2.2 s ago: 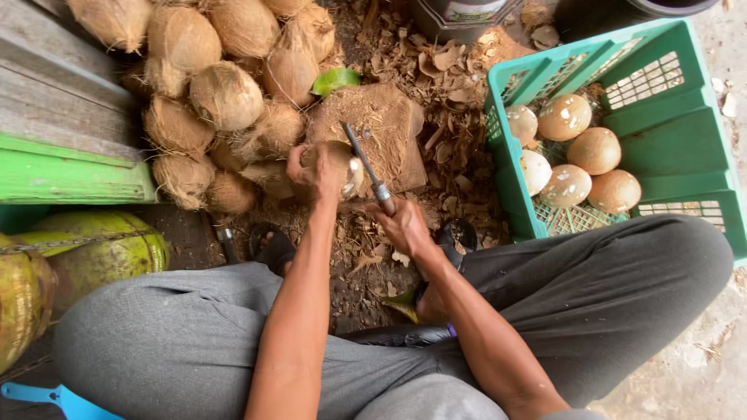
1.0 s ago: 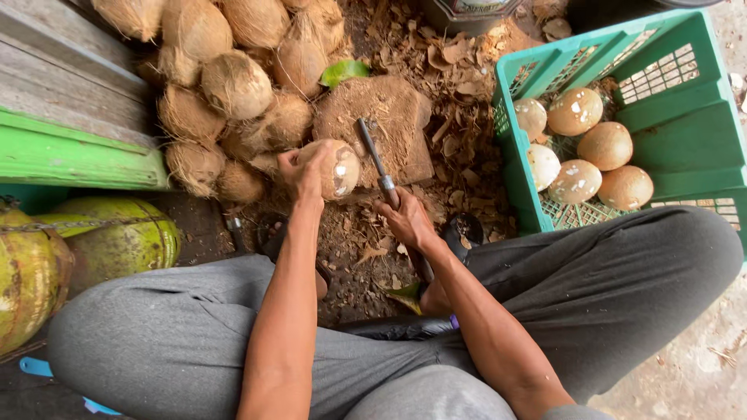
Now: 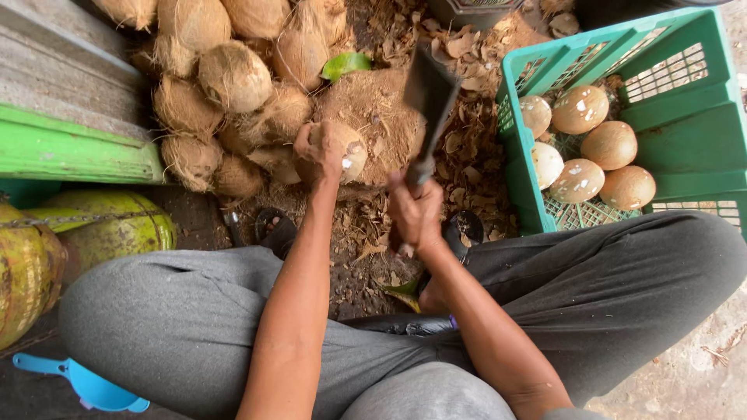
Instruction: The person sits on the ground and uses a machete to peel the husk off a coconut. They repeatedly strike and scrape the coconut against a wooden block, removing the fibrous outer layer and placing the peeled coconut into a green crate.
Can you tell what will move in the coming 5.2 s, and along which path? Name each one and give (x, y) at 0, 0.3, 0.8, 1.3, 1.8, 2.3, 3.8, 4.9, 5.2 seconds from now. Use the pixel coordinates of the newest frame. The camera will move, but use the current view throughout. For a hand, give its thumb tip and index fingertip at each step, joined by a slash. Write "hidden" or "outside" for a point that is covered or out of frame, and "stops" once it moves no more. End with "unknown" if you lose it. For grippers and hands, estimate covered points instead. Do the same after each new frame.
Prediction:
machete: (424, 157) (421, 154) (380, 180) (393, 169) (404, 157) (410, 161) (390, 164) (415, 161) (393, 173)
left hand: (324, 135)/(320, 134) (319, 131)/(322, 138) (326, 130)/(324, 138) (318, 132)/(309, 146) (321, 129)/(321, 140) (324, 128)/(323, 139) (323, 133)/(303, 135) (313, 138)/(313, 137) (319, 129)/(327, 135)
right hand: (391, 178)/(395, 196) (392, 186)/(392, 203) (381, 189)/(389, 202) (383, 189)/(394, 206) (385, 184)/(397, 204) (384, 183)/(390, 201) (381, 186)/(393, 202) (408, 183)/(414, 196) (382, 194)/(394, 210)

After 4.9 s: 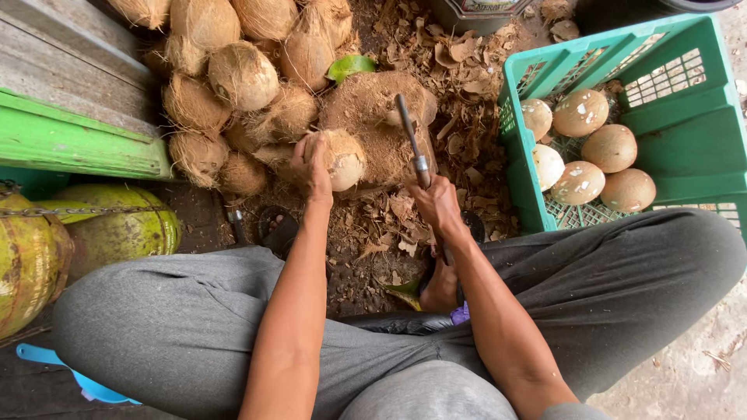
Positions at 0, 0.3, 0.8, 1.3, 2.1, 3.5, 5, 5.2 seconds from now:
machete: (418, 159) (396, 170) (387, 176) (396, 171) (387, 174) (391, 175) (388, 172) (394, 173)
left hand: (316, 135)/(315, 133) (322, 126)/(329, 133) (327, 118)/(329, 127) (328, 123)/(331, 134) (331, 131)/(321, 139) (333, 148)/(320, 142) (329, 133)/(315, 129) (313, 134)/(311, 143)
right hand: (411, 180)/(416, 194) (384, 191)/(396, 207) (379, 194)/(391, 208) (381, 185)/(393, 204) (378, 194)/(390, 211) (389, 210)/(403, 220) (382, 199)/(392, 206) (387, 196)/(401, 208)

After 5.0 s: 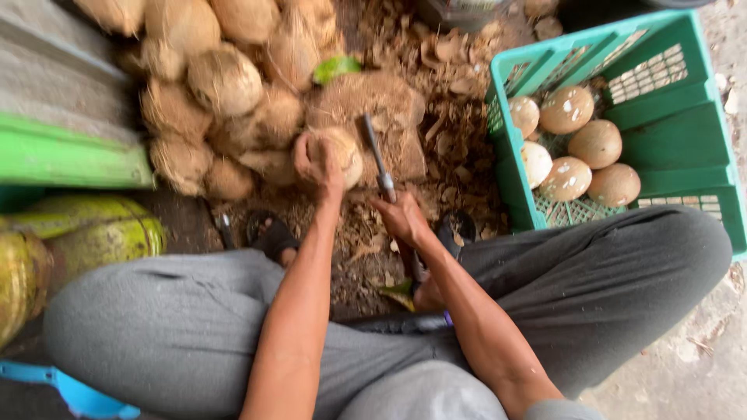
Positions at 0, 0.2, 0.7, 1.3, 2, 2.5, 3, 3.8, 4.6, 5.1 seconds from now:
machete: (384, 176) (390, 178) (377, 178) (380, 180) (382, 170) (391, 169) (388, 174) (404, 163) (418, 160) (383, 180)
left hand: (324, 137)/(311, 133) (309, 138)/(307, 147) (322, 140)/(309, 140) (313, 141)/(308, 151) (309, 142)/(308, 157) (310, 141)/(308, 154) (308, 130)/(300, 147) (319, 126)/(324, 138) (324, 128)/(328, 135) (328, 125)/(328, 140)
right hand: (378, 203)/(389, 210) (383, 200)/(397, 212) (370, 200)/(382, 214) (374, 204)/(389, 218) (378, 198)/(384, 209) (384, 198)/(392, 211) (384, 201)/(393, 209) (391, 190)/(395, 201) (390, 180)/(399, 203) (384, 193)/(387, 207)

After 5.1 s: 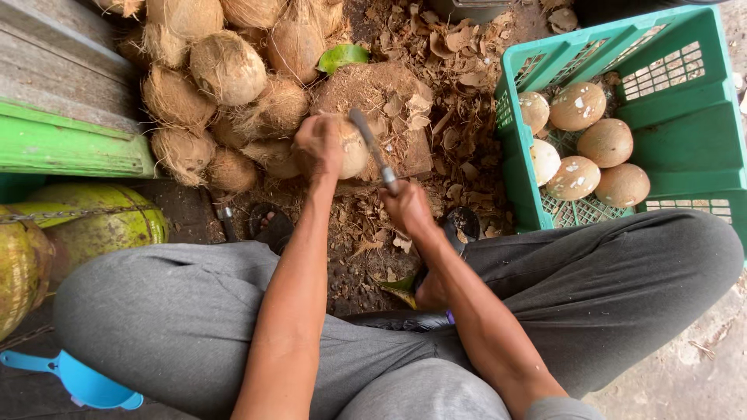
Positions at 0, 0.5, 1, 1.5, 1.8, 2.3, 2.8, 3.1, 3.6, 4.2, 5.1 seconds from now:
machete: (384, 170) (389, 175) (387, 169) (408, 150) (391, 162) (418, 151) (388, 162) (399, 165) (388, 167) (404, 157) (386, 174)
left hand: (327, 113)/(328, 129) (328, 115)/(326, 118) (324, 114)/(327, 125) (328, 120)/(319, 126) (318, 114)/(324, 130) (319, 113)/(325, 129) (327, 112)/(329, 122) (330, 115)/(325, 128) (322, 115)/(324, 118) (318, 115)/(315, 113) (325, 111)/(329, 127)
right hand: (385, 184)/(388, 198) (377, 190)/(392, 207) (381, 193)/(389, 208) (392, 172)/(402, 182) (381, 182)/(389, 198) (396, 171)/(396, 186) (384, 186)/(387, 198) (391, 184)/(385, 187) (380, 182)/(389, 198) (392, 175)/(396, 183) (375, 189)/(389, 203)

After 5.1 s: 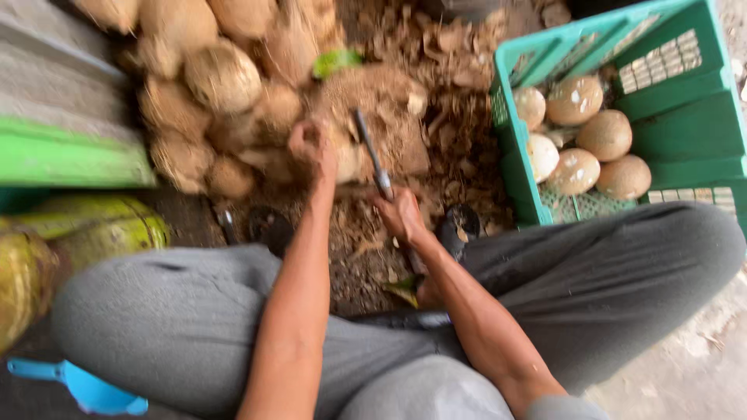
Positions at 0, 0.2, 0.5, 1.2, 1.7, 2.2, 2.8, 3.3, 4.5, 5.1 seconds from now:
machete: (381, 175) (397, 158) (375, 178) (382, 162) (395, 154) (367, 172) (385, 160) (374, 165) (402, 156) (389, 161)
left hand: (317, 116)/(323, 131) (315, 112)/(320, 135) (313, 122)/(315, 133) (322, 120)/(320, 123) (320, 132)/(313, 132) (323, 137)/(311, 139) (304, 125)/(303, 139) (314, 123)/(314, 140) (318, 125)/(319, 135) (324, 125)/(324, 136)
right hand: (370, 191)/(385, 204) (384, 179)/(392, 194) (373, 198)/(375, 204) (381, 185)/(382, 188) (377, 179)/(388, 196) (366, 200)/(374, 211) (375, 183)/(386, 199) (372, 182)/(380, 197) (391, 179)/(397, 192) (378, 182)/(390, 199)

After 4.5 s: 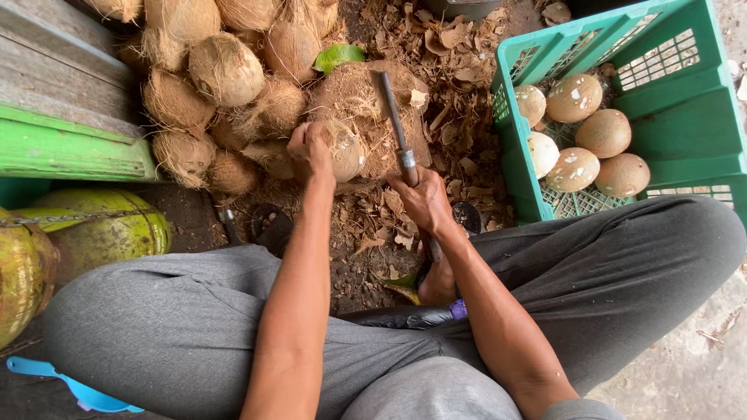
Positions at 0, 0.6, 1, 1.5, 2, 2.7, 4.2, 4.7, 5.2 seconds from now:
machete: (404, 153) (391, 158) (391, 168) (397, 147) (412, 154) (383, 168) (384, 172) (387, 158) (399, 144)
partly peeled coconut: (335, 150) (339, 145) (333, 155) (335, 147) (334, 147) (331, 148) (335, 149) (330, 140) (318, 146)
left hand: (319, 119)/(320, 130) (325, 119)/(325, 131) (317, 124)/(313, 131) (323, 120)/(321, 122) (318, 119)/(320, 126) (314, 116)/(313, 127) (314, 112)/(305, 122) (310, 114)/(307, 126) (287, 120)/(293, 134)
right hand: (392, 175)/(398, 189) (379, 178)/(392, 196) (378, 193)/(390, 207) (383, 176)/(390, 191) (391, 171)/(391, 187) (380, 186)/(390, 197) (370, 191)/(379, 204) (377, 176)/(386, 190) (386, 173)/(390, 186)

